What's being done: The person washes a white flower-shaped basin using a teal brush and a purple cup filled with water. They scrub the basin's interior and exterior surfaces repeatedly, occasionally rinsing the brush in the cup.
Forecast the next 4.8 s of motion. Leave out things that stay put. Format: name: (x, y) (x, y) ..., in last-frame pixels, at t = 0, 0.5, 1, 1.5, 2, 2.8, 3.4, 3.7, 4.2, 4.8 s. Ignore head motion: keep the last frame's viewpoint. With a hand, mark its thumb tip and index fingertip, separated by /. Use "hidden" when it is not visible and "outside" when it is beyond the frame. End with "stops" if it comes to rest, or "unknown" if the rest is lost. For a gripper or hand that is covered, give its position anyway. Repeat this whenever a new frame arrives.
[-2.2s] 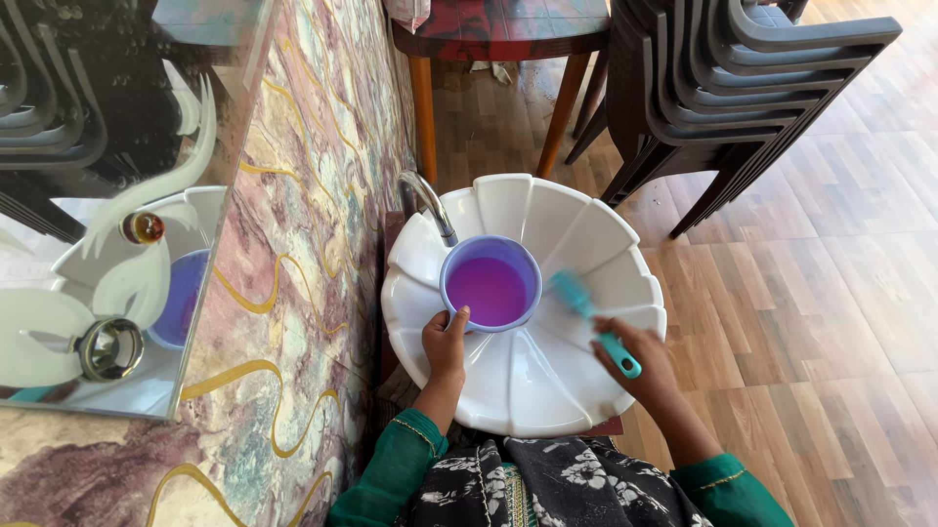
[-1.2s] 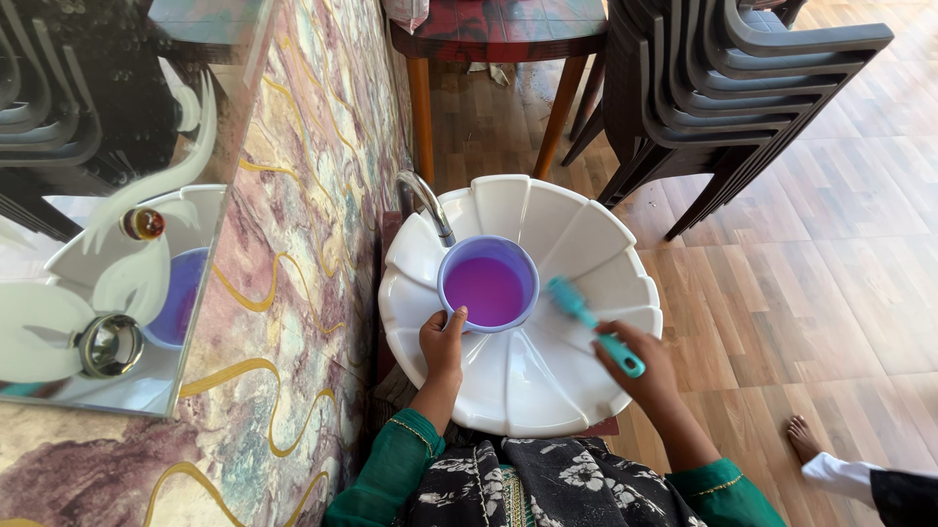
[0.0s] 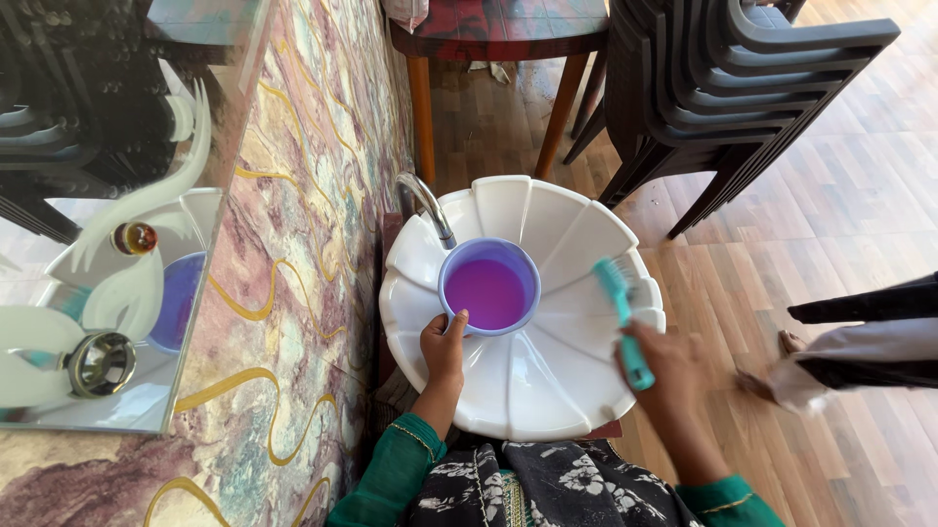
teal scrub brush: (624, 321) (611, 330) (590, 339) (593, 319) (575, 309) (584, 300) (602, 275) (594, 283) (585, 292) (585, 290)
right hand: (616, 347)/(623, 330) (598, 359)/(604, 341) (587, 366)/(590, 350) (589, 353)/(593, 333) (576, 333)/(577, 314) (591, 319)/(594, 307) (599, 304)/(602, 295) (593, 310)/(595, 300) stops

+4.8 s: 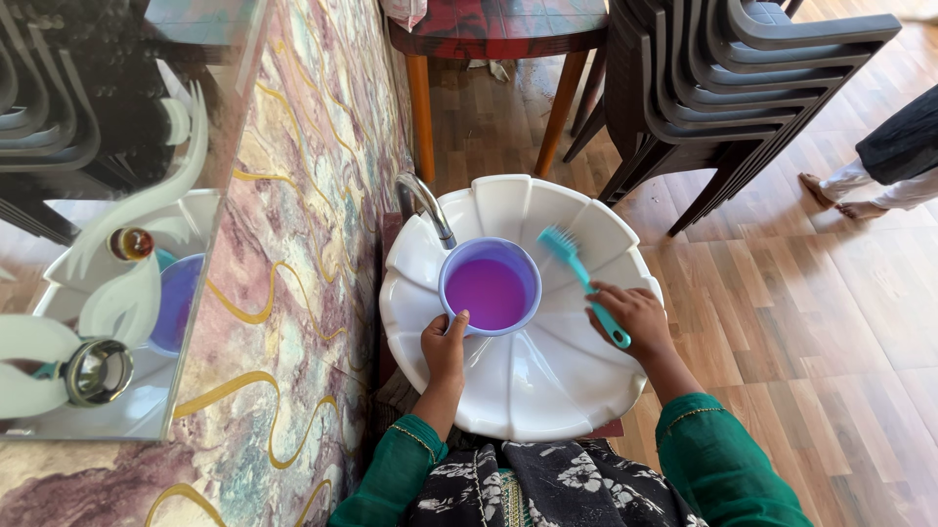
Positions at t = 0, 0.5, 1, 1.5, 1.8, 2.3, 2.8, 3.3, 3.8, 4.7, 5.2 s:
teal scrub brush: (588, 287) (593, 276) (593, 275) (583, 300) (603, 275) (600, 284) (587, 306) (595, 299) (617, 311) (595, 286) (590, 289)
right hand: (590, 310)/(593, 300) (592, 305)/(595, 294) (592, 306)/(595, 295) (586, 324)/(587, 312) (598, 306)/(602, 295) (597, 310)/(601, 300) (590, 326)/(591, 314) (596, 323)/(600, 312) (601, 338)/(608, 328) (587, 318)/(593, 307) (585, 319)/(591, 309)

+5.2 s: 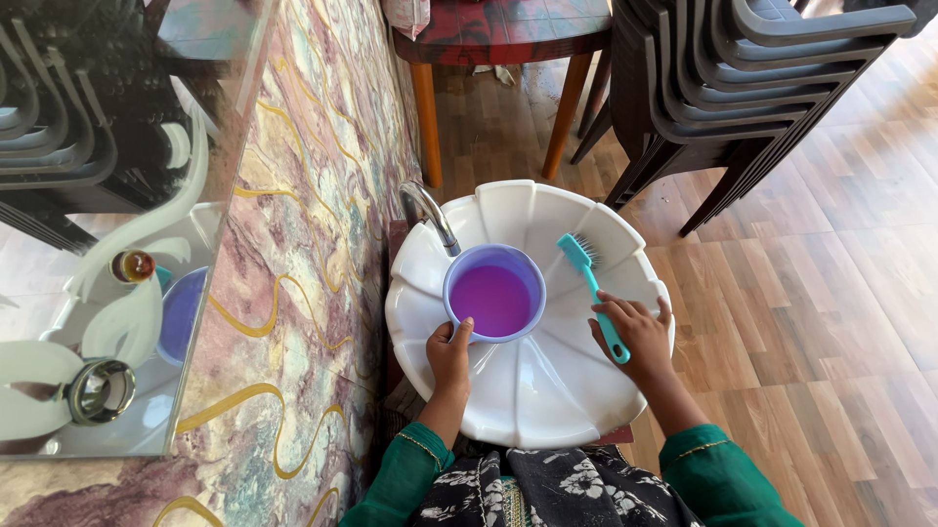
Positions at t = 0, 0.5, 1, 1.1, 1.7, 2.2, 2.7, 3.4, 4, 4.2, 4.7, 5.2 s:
teal scrub brush: (596, 296) (588, 313) (589, 299) (609, 275) (592, 321) (608, 284) (597, 290) (603, 290) (582, 318) (605, 277) (601, 268) (592, 286)
left hand: (468, 318)/(475, 328) (470, 318)/(476, 326) (466, 315)/(471, 322) (465, 315)/(470, 321) (468, 317)/(472, 325) (463, 314)/(469, 319) (464, 317)/(469, 321) (462, 311)/(466, 314) (458, 312)/(460, 314) (457, 308)/(458, 310) (459, 309)/(464, 314) (465, 312)/(471, 316)
right hand: (592, 326)/(598, 316) (590, 335)/(591, 323) (594, 323)/(597, 309) (604, 308)/(609, 297) (595, 331)/(595, 321) (600, 313)/(603, 303) (592, 317)/(596, 304) (601, 322)/(600, 311) (587, 341)/(585, 327) (597, 312)/(597, 299) (596, 299)/(598, 287) (589, 314)/(591, 302)

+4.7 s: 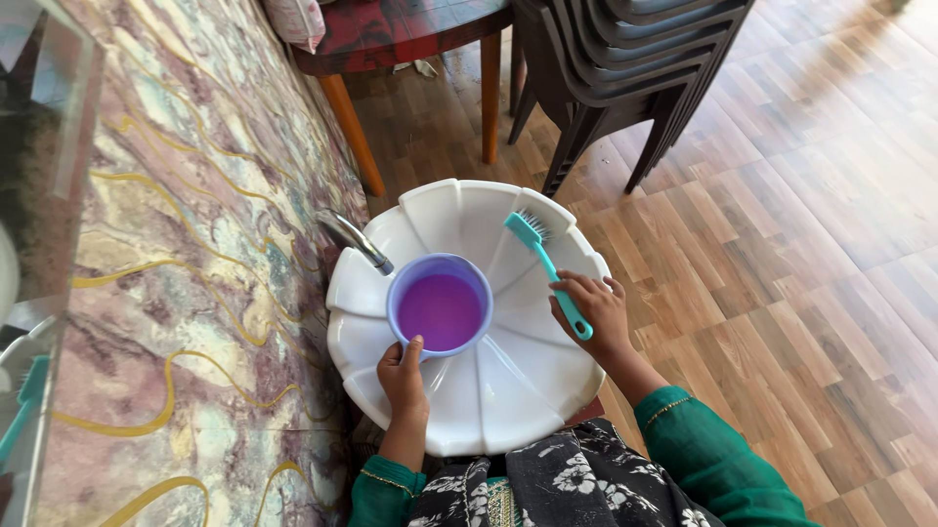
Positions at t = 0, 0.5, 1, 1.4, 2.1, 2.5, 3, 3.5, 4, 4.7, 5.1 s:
purple plastic cup: (440, 305) (445, 306) (450, 304) (446, 304) (446, 308) (447, 309) (449, 310) (449, 312) (448, 318) (457, 316) (459, 316)
teal scrub brush: (553, 274) (546, 294) (545, 315) (544, 315) (545, 342) (557, 337) (569, 309) (565, 325) (543, 307) (546, 355) (549, 289)
left hand: (417, 338)/(423, 342) (423, 339)/(430, 342) (427, 336)/(434, 342) (425, 336)/(432, 341) (424, 340)/(431, 343) (425, 340)/(432, 345) (426, 342)/(433, 351) (426, 343)/(433, 354) (425, 350)/(432, 356) (433, 346)/(440, 354) (436, 346)/(442, 352)
right hand: (552, 307)/(553, 294) (548, 324)/(548, 310) (552, 330)/(549, 314) (547, 328)/(547, 316) (551, 351)/(550, 341) (563, 351)/(564, 343) (564, 343)/(566, 337) (566, 341)/(566, 334) (550, 341)/(544, 326) (572, 358)/(542, 345) (572, 320)/(565, 293)

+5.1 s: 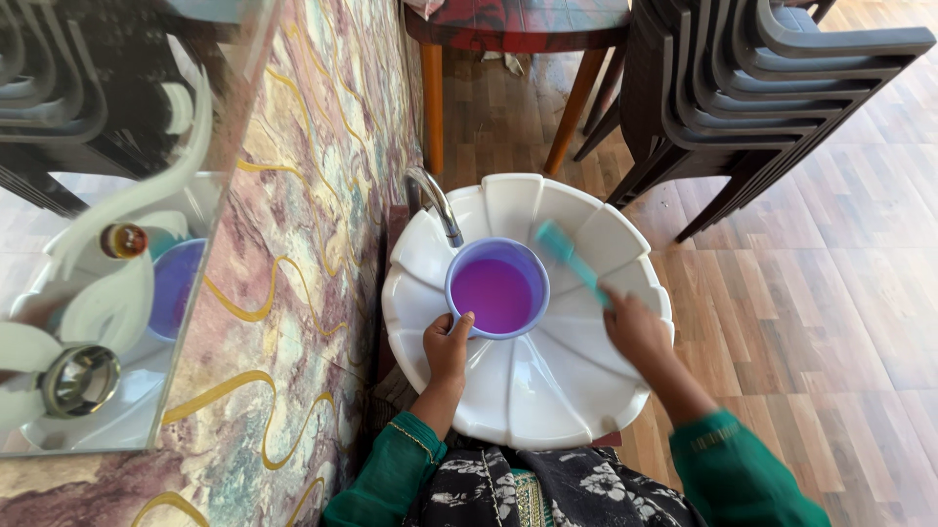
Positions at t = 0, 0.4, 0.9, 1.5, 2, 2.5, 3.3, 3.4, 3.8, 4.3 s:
purple plastic cup: (497, 288) (504, 274) (545, 235) (532, 257) (494, 289) (492, 290) (492, 289) (491, 284) (493, 269) (495, 275)
teal scrub brush: (588, 277) (587, 275) (613, 266) (594, 301) (562, 327) (572, 312) (584, 303) (618, 265) (566, 311) (578, 299)
left hand: (470, 313)/(474, 321) (477, 297)/(481, 306) (513, 254)/(516, 263) (502, 279)/(506, 285) (468, 315)/(474, 322) (466, 315)/(472, 321) (465, 315)/(471, 322) (464, 308)/(470, 317) (467, 294)/(473, 301) (467, 304)/(471, 307)
right hand: (607, 310)/(603, 283) (599, 303)/(599, 284) (623, 297)/(627, 276) (604, 324)/(604, 302) (576, 349)/(572, 326) (588, 341)/(581, 318) (603, 332)/(596, 309) (638, 303)/(632, 279) (586, 335)/(580, 313) (593, 325)/(585, 302)

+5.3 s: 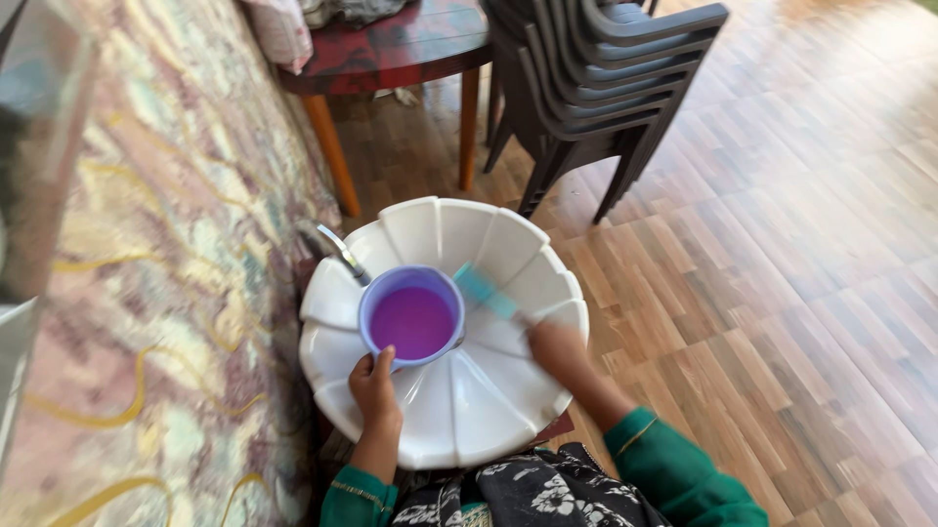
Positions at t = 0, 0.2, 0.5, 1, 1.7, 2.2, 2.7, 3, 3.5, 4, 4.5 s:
purple plastic cup: (412, 316) (408, 313) (413, 309) (430, 282) (418, 327) (332, 408) (305, 458) (330, 449) (389, 417) (391, 398) (387, 393)
teal scrub brush: (504, 307) (497, 337) (533, 286) (546, 259) (530, 333) (472, 397) (420, 379) (375, 320) (339, 334) (284, 346) (309, 377)
left hand: (389, 349)/(396, 351) (387, 346)/(393, 349) (391, 343)/(397, 345) (407, 318)/(412, 322) (396, 367)/(400, 370) (312, 457)/(317, 457) (302, 513)/(307, 511) (336, 504)/(339, 507) (428, 450)/(426, 450) (428, 421)/(431, 418) (425, 411)/(434, 405)
right hand: (525, 332)/(513, 316) (521, 367)/(511, 348) (554, 322)/(546, 299) (571, 290)/(562, 270) (575, 350)/(555, 334) (515, 386)/(493, 377) (453, 362)/(430, 356) (427, 321)/(405, 314) (375, 301)/(355, 312) (324, 304)/(302, 323) (330, 333)/(308, 351)

